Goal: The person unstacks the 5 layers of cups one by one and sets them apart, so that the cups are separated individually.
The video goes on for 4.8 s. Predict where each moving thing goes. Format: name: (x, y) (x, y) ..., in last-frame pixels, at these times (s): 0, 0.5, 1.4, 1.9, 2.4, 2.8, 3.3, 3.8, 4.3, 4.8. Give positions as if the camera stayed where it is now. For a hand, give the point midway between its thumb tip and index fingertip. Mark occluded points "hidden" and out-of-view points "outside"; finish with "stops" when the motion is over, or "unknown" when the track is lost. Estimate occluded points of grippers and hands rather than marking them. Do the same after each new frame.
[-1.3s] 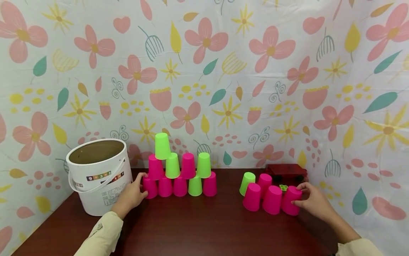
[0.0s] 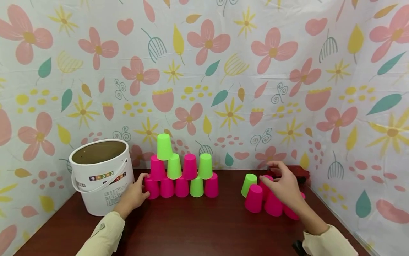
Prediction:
green plastic cup: (205, 166) (205, 166) (205, 166) (209, 168) (231, 176) (261, 193) (293, 210) (301, 218) stops
right hand: (270, 170) (241, 161) (211, 161) (215, 163) (239, 171) (271, 186) (303, 204) (310, 210) (314, 213) (297, 192)

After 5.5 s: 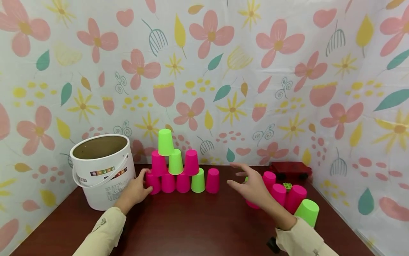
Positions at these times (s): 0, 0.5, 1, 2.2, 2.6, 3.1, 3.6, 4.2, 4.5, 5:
green plastic cup: (166, 142) (166, 142) (166, 142) (171, 145) (186, 155) (210, 182) (236, 202) (267, 215) (280, 217) (285, 217)
right hand: (236, 173) (208, 158) (187, 143) (177, 138) (194, 149) (218, 176) (246, 197) (278, 211) (290, 213) (294, 213)

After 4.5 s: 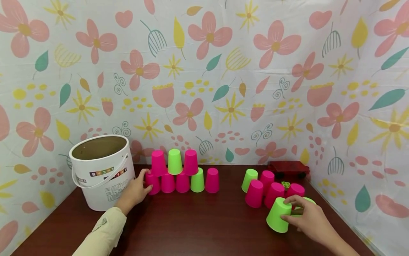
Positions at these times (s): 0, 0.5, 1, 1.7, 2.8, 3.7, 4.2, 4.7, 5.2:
pink plastic cup: (190, 162) (190, 162) (190, 162) (190, 162) (190, 162) (189, 161) (191, 163) (201, 167) (220, 183)
right hand: (288, 212) (292, 211) (292, 211) (272, 198) (213, 170) (197, 158) (199, 159) (208, 163) (228, 179)

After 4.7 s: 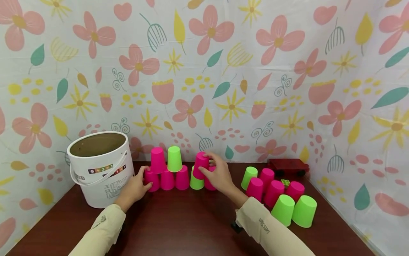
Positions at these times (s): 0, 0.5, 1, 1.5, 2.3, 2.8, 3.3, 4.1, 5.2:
pink plastic cup: (201, 166) (220, 182) (245, 201) (257, 210) (262, 208) (262, 205) (262, 201) stops
green plastic cup: (174, 159) (174, 159) (174, 159) (174, 159) (174, 159) (174, 159) (174, 159) (174, 159) (188, 168)
right hand: (208, 161) (229, 178) (253, 195) (266, 206) (271, 203) (246, 191) (207, 176) (184, 154) (195, 164)

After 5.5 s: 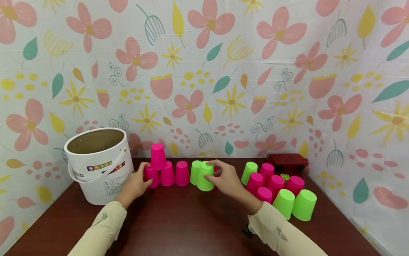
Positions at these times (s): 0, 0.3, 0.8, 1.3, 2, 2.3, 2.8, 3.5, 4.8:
green plastic cup: (205, 176) (219, 188) (233, 197) (239, 202) stops
pink plastic cup: (158, 156) (158, 156) (158, 156) (158, 156) (158, 156) (158, 156) (158, 156) (157, 157) (218, 169)
right hand: (211, 170) (226, 182) (240, 192) (245, 196) (225, 182) (206, 173) (175, 158) (162, 153) (224, 163)

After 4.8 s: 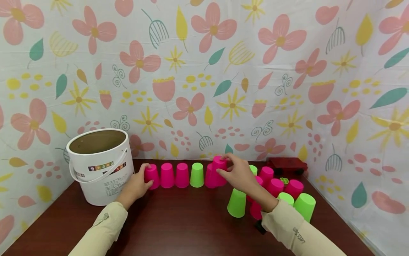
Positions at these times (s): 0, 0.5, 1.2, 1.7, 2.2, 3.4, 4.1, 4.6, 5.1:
pink plastic cup: (219, 171) (233, 173) (234, 182) (233, 183) stops
pink plastic cup: (210, 178) (210, 178) (210, 178) (210, 178) (210, 178) (212, 175) (212, 176) (221, 175) (229, 175)
right hand: (225, 165) (241, 166) (243, 179) (242, 181) (244, 183) (219, 168) (221, 171) (229, 170) (237, 170)

